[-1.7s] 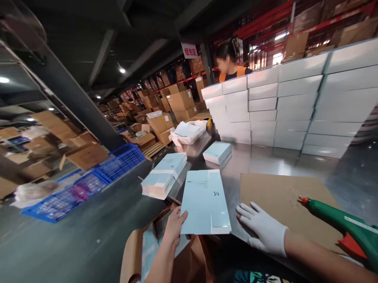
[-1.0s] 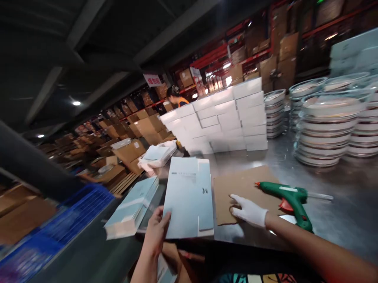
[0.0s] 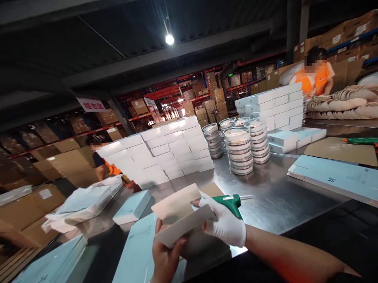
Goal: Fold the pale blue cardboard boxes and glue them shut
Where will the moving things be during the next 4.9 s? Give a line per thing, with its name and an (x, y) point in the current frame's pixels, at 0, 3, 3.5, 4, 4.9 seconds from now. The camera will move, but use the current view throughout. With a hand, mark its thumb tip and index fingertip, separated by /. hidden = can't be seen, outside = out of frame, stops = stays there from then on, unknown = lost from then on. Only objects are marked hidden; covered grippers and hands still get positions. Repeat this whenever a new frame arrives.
pale blue cardboard box: (190, 226) (199, 232) (191, 212) (188, 205) (185, 199)
round clear-lidded container: (237, 138) (237, 138) (237, 138) (234, 135) (238, 128)
left hand: (183, 234)/(174, 227) (181, 218)/(176, 212) (188, 224)/(188, 210) unknown

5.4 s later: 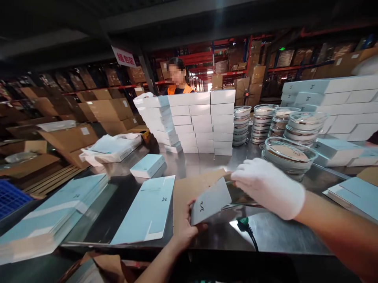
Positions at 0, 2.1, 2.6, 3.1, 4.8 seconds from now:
pale blue cardboard box: (211, 203) (199, 222) (199, 210) (206, 211) hidden
green hot glue gun: (243, 223) hidden (242, 186) (238, 195) (238, 195)
left hand: (206, 225)/(197, 201) (197, 213)/(189, 200) (187, 206)/(181, 195) (190, 206)/(189, 194) (158, 166)/(155, 163)

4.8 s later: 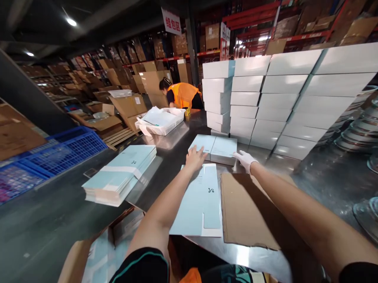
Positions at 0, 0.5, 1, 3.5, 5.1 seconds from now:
pale blue cardboard box: (200, 200) (193, 203) (255, 240) outside hidden
green hot glue gun: (329, 236) (329, 236) (329, 236) hidden outside
left hand: (206, 154)/(202, 149) (184, 198)/(173, 192) unknown

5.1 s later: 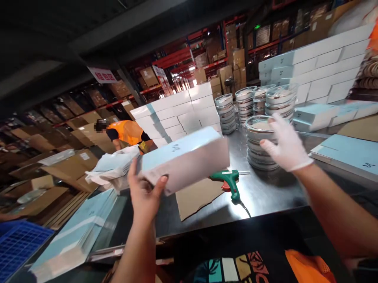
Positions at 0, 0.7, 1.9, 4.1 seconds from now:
pale blue cardboard box: hidden (198, 172) (202, 191) (201, 194)
round clear-lidded container: (262, 126) (255, 114) hidden hidden
right hand: (256, 144)/(259, 124) (260, 114)/(260, 121) (211, 179)/(210, 170) (206, 174)/(205, 168)

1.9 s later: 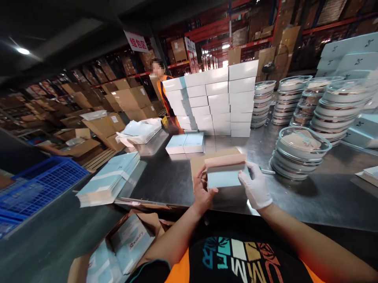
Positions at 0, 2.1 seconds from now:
left hand: (217, 190)/(215, 172) (216, 180)/(213, 171)

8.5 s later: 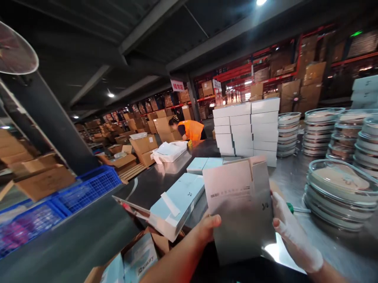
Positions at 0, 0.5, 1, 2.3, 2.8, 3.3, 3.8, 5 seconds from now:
pale blue cardboard box: (241, 208) (247, 206) (244, 207) (236, 211) (241, 215) (241, 218) (252, 221) (209, 158)
green hot glue gun: hidden hidden hidden hidden (264, 209) (275, 223) (289, 240) (289, 240)
left hand: (220, 217)/(239, 209) (238, 229)/(220, 180) (235, 227)/(216, 187) (224, 195)/(219, 186) (242, 209)/(233, 194) (225, 197)/(222, 188) (240, 211)/(232, 198) (208, 185)/(187, 169)

